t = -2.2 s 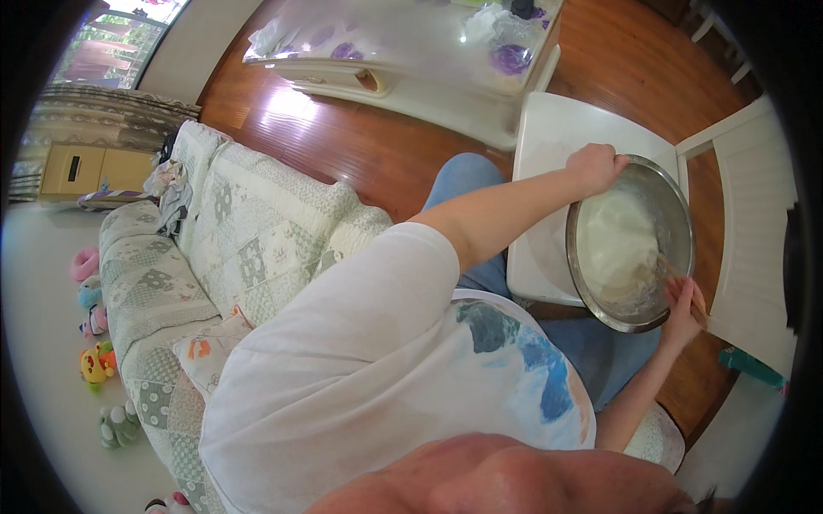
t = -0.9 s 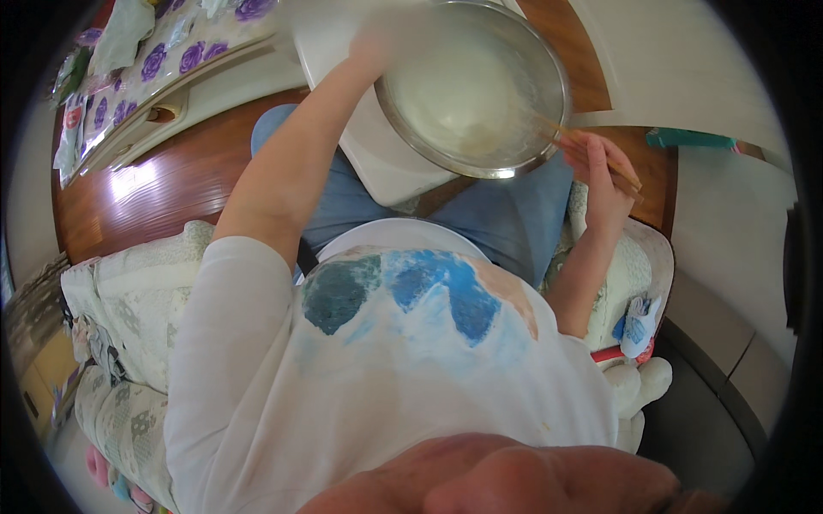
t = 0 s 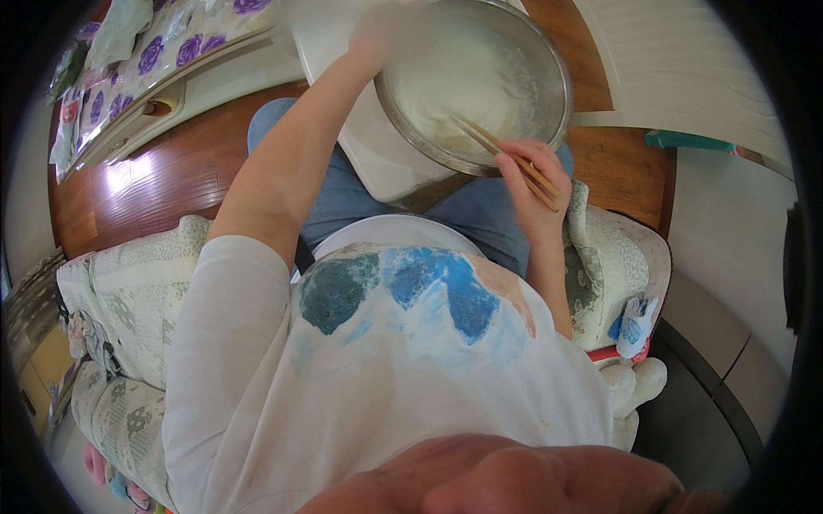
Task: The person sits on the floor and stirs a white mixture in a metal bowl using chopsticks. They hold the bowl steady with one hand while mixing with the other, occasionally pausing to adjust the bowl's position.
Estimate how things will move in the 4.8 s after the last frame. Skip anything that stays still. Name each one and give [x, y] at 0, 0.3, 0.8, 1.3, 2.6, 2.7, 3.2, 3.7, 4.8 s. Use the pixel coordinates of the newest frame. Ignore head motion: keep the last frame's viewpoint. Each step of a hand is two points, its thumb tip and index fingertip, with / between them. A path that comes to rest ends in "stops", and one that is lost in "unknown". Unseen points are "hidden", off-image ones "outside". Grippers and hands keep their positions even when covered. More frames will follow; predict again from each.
wooden chopsticks: [504, 157] [560, 151] [515, 86] [570, 89] [583, 123] [573, 126] [548, 134] [536, 119] [521, 69]
right hand: [506, 157]/[508, 148] [573, 147]/[567, 143] [492, 75]/[489, 72] [582, 81]/[577, 76] [594, 103]/[586, 105] [589, 106]/[581, 110] [562, 113]/[552, 116] [532, 106]/[528, 104] [509, 55]/[503, 54]

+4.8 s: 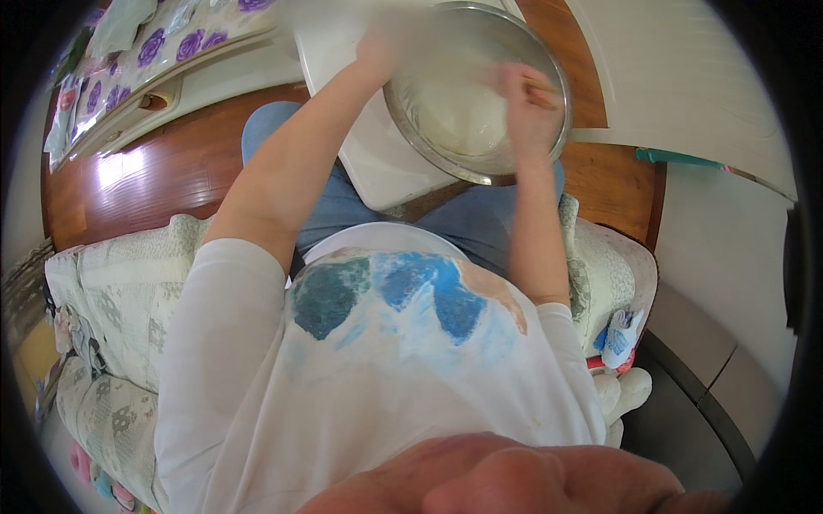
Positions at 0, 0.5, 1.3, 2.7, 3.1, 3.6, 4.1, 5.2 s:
wooden chopsticks: [521, 85] [492, 115] [519, 83] [545, 89] [491, 118] [538, 148] [575, 132] [503, 114]
left hand: [421, 15]/[402, 31] [427, 15]/[407, 30] [417, 17]/[401, 32] [423, 15]/[406, 31] [426, 16]/[408, 31] [431, 31]/[419, 23] [421, 29]/[412, 26] [427, 16]/[405, 32]
right hand: [510, 71]/[504, 69] [499, 99]/[492, 101] [506, 72]/[503, 69] [548, 74]/[541, 74] [498, 102]/[491, 102] [547, 135]/[539, 134] [582, 116]/[574, 116] [502, 107]/[497, 104]

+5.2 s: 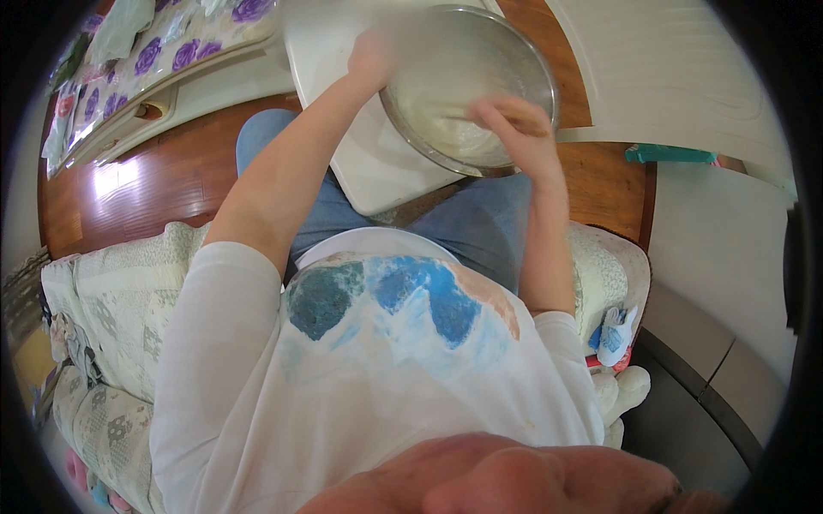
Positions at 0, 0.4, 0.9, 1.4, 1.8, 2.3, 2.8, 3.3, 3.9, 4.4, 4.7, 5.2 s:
wooden chopsticks: [486, 116] [538, 110] [560, 131] [530, 134] [496, 96] [528, 97] [558, 132] [528, 138] [521, 132] [485, 109] [556, 135] [524, 138]
right hand: [486, 109]/[480, 107] [533, 90]/[527, 86] [561, 115]/[554, 115] [540, 118]/[531, 119] [481, 84]/[474, 84] [528, 78]/[521, 78] [558, 115]/[551, 116] [534, 123]/[524, 124] [520, 118]/[512, 122] [475, 94]/[466, 96] [556, 117]/[547, 118] [525, 123]/[517, 127]

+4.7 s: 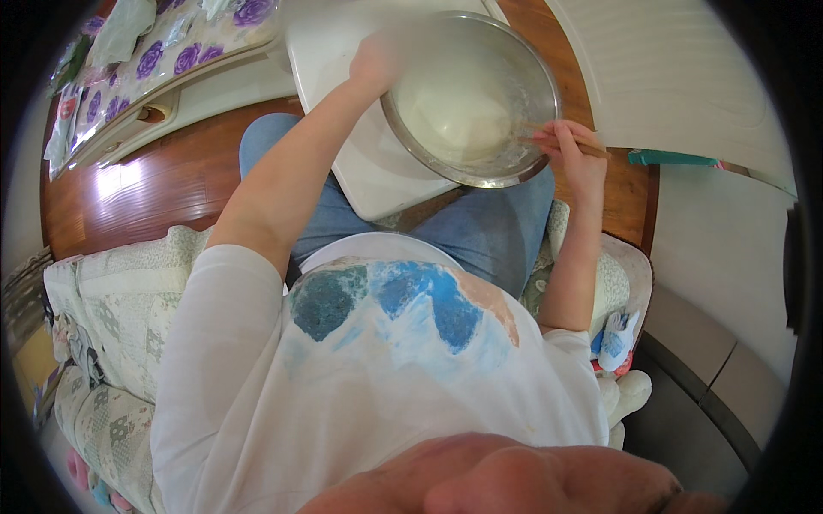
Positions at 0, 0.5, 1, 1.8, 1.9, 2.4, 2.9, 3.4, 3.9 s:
wooden chopsticks: [558, 140] [527, 144] [485, 129] [539, 144] [555, 139] [530, 151] [481, 119] [514, 104] [553, 133]
right hand: [559, 122]/[550, 123] [528, 128]/[520, 132] [481, 119]/[471, 123] [543, 129]/[534, 132] [554, 119]/[545, 120] [533, 140]/[524, 142] [474, 112]/[467, 111] [499, 84]/[490, 85] [550, 114]/[543, 113]

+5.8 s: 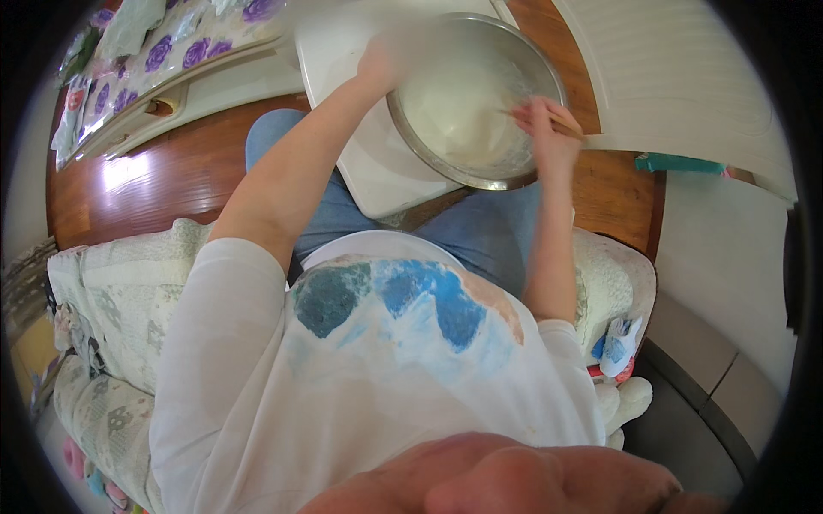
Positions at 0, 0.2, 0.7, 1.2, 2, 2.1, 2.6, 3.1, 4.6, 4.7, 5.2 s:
wooden chopsticks: [540, 121] [489, 119] [574, 141] [528, 105] [528, 106] [528, 107] [531, 106] [538, 106] stops
left hand: [429, 31]/[408, 48] [426, 31]/[404, 47] [430, 31]/[408, 47] [435, 30]/[413, 47] [433, 39]/[425, 36] [433, 39]/[424, 37] [435, 40]/[425, 39] [414, 56]/[408, 46] [422, 66]/[417, 71] stops
right hand: [535, 101]/[524, 103] [483, 109]/[473, 112] [597, 127]/[584, 126] [525, 84]/[518, 84] [528, 84]/[516, 88] [529, 84]/[517, 87] [534, 87]/[519, 90] [541, 85]/[525, 90] stops

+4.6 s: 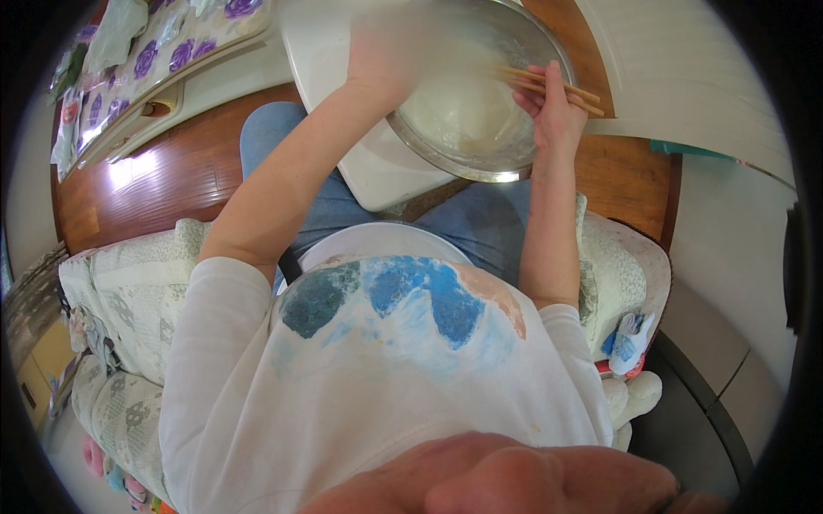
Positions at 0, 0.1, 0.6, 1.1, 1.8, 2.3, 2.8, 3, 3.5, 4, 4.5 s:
wooden chopsticks: [547, 87] [547, 87] [549, 88] [550, 88] [549, 89] [534, 86] [524, 88] stops
left hand: [414, 49]/[409, 54] [416, 48]/[410, 53] [417, 48]/[414, 51] [402, 51]/[401, 42] [374, 49]/[381, 50] [370, 45]/[379, 51] [255, 3]/[255, 8] outside outside outside [194, 3]/outside

